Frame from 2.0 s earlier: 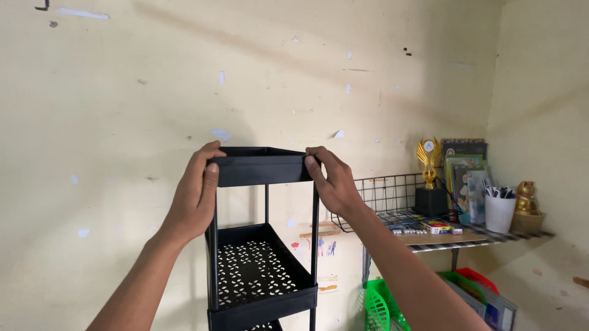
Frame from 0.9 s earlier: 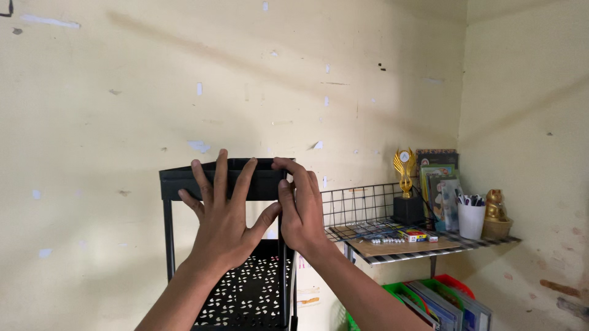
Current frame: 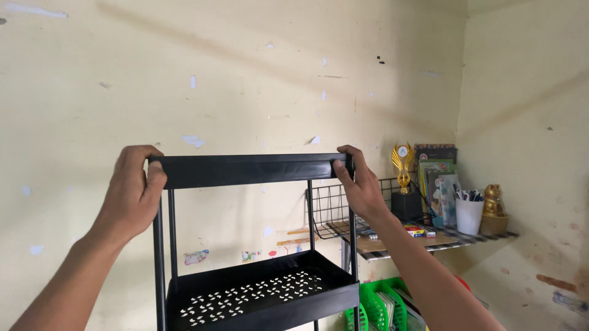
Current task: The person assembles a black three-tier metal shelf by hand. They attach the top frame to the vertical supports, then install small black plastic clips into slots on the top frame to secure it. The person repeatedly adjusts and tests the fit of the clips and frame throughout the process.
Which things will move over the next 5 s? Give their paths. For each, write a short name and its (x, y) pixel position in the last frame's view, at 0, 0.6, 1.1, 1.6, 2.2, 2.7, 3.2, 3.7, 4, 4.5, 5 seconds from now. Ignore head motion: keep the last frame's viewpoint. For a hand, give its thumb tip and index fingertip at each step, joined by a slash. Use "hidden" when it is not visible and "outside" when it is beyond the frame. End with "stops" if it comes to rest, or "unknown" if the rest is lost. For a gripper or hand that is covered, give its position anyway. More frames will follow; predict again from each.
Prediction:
black tiered shelf cart: (258, 289) (251, 276) (247, 286) (260, 276) (255, 278) (247, 272) (238, 272) (230, 292) (227, 286) (237, 275) (231, 280)
left hand: (159, 162)/(157, 152) (170, 164)/(165, 158) (163, 181)/(159, 161) (255, 195)/(254, 165) (205, 167)/(204, 164) (192, 176)/(194, 165) (220, 195)/(228, 165) (223, 182)/(208, 168) (180, 178)/(172, 173) (129, 176)/(137, 164) (138, 208)/(117, 188)
right hand: (338, 164)/(341, 154) (334, 170)/(336, 156) (329, 180)/(330, 164) (281, 198)/(282, 164) (305, 179)/(305, 161) (291, 183)/(293, 159) (279, 180)/(279, 154) (263, 205)/(249, 168) (306, 187)/(307, 162) (312, 171)/(313, 160) (310, 202)/(315, 164)

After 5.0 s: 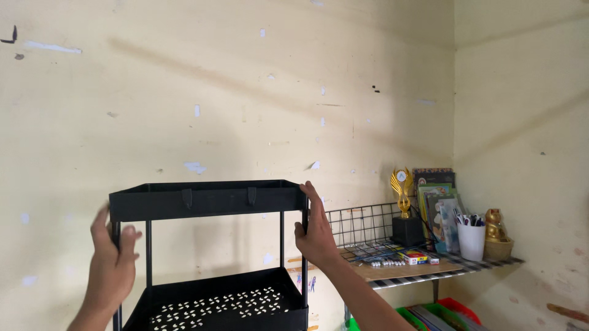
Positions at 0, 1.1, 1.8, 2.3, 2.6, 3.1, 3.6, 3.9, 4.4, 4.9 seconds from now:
black tiered shelf cart: (215, 305) (224, 318) (226, 324) outside outside outside outside outside outside outside
left hand: (127, 230)/(109, 210) (140, 319)/(148, 316) (140, 330)/(148, 328) outside outside outside outside outside outside outside
right hand: (299, 225)/(303, 186) (301, 285)/(296, 284) (304, 287)/(298, 290) (304, 294)/(300, 299) (312, 316)/(309, 303) outside outside outside outside outside

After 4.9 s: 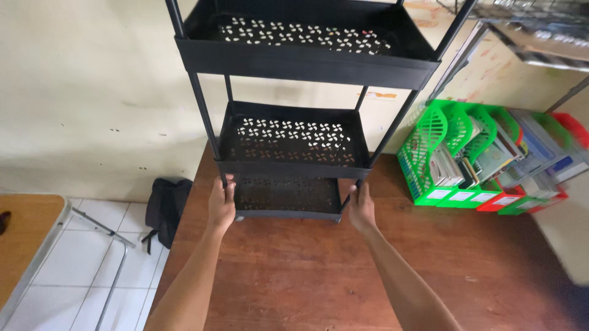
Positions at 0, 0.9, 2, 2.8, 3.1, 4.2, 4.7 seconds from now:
black tiered shelf cart: (294, 124) (285, 130) (281, 90) (279, 130) (282, 130) (286, 134) (292, 74)
left hand: (231, 182)/(231, 177) (235, 217)/(233, 203) (236, 219)/(227, 204) (231, 214)/(227, 203) (228, 211)/(227, 207) (228, 205)/(222, 200) (222, 176)/(218, 162)
right hand: (352, 183)/(357, 177) (338, 214)/(338, 206) (341, 215)/(337, 203) (333, 206)/(333, 201) (334, 207)/(334, 204) (335, 202)/(338, 204) (341, 193)/(350, 173)

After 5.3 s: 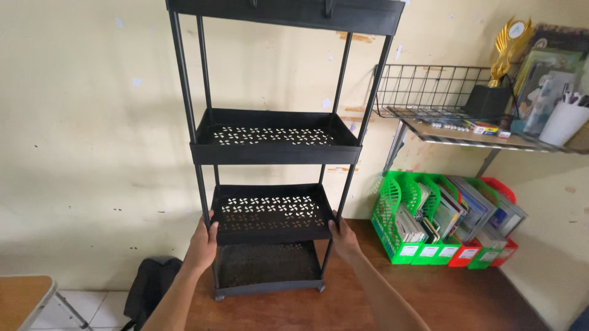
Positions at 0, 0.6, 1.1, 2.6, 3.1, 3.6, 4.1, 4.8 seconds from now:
black tiered shelf cart: (274, 154) (273, 156) (278, 150) (275, 137) (273, 124) (276, 115) (266, 112) (279, 106)
left hand: (215, 223)/(210, 212) (208, 200)/(204, 188) (204, 108)/(203, 100) (203, 93)/(199, 89) outside (201, 10)/outside (266, 3)/outside (312, 12)/outside
right hand: (330, 222)/(335, 212) (337, 207)/(336, 200) (363, 128)/(359, 120) (363, 104)/(361, 103) outside outside outside outside

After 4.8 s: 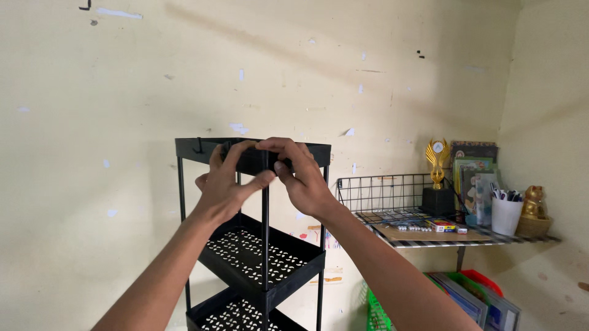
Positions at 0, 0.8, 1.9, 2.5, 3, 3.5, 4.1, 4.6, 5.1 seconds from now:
black tiered shelf cart: (256, 259) (257, 253) (263, 262) (263, 252) (257, 162) (266, 162) (265, 261) (267, 274) (267, 274)
left hand: (276, 182)/(250, 148) (224, 174)/(216, 138) (226, 167)/(219, 148) (188, 151)/(190, 141) (173, 143)/(178, 142) (179, 144)/(184, 145) (195, 206)/(192, 191) (198, 242)/(197, 251) (197, 245)/(199, 252)
right hand: (281, 168)/(261, 149) (302, 177)/(312, 142) (294, 173)/(295, 143) (341, 159)/(349, 148) (341, 159)/(351, 148) (346, 158)/(352, 149) (347, 189)/(354, 170) (344, 233)/(342, 244) (346, 236)/(343, 248)

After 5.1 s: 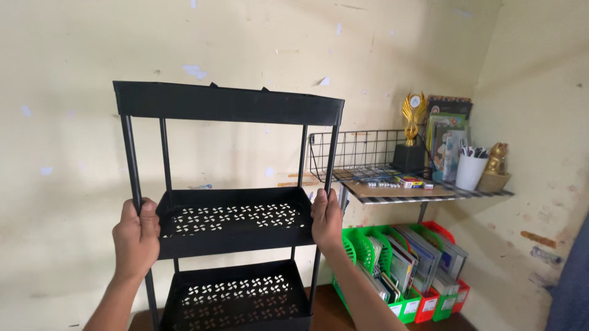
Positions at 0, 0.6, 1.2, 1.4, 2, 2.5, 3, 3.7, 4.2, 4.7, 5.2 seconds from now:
black tiered shelf cart: (236, 232) (231, 228) (231, 236) (235, 238) (224, 232) (232, 236) (228, 237) (216, 238) (225, 248) (224, 248) (227, 242)
left hand: (152, 202)/(155, 210) (144, 204)/(147, 205) (141, 209)/(144, 213) (144, 211)/(146, 214) (134, 210)/(137, 215) (145, 211)/(145, 212) (143, 210)/(143, 211) (145, 312)/(151, 314) (156, 329)/outside outside outside
right hand: (321, 191)/(317, 204) (319, 188)/(314, 199) (316, 193)/(312, 203) (317, 194)/(311, 204) (311, 190)/(307, 198) (316, 193)/(312, 201) (313, 194)/(308, 202) (299, 282)/(295, 286) (299, 293)/(298, 299) (301, 311)/(302, 297) outside/(299, 327)

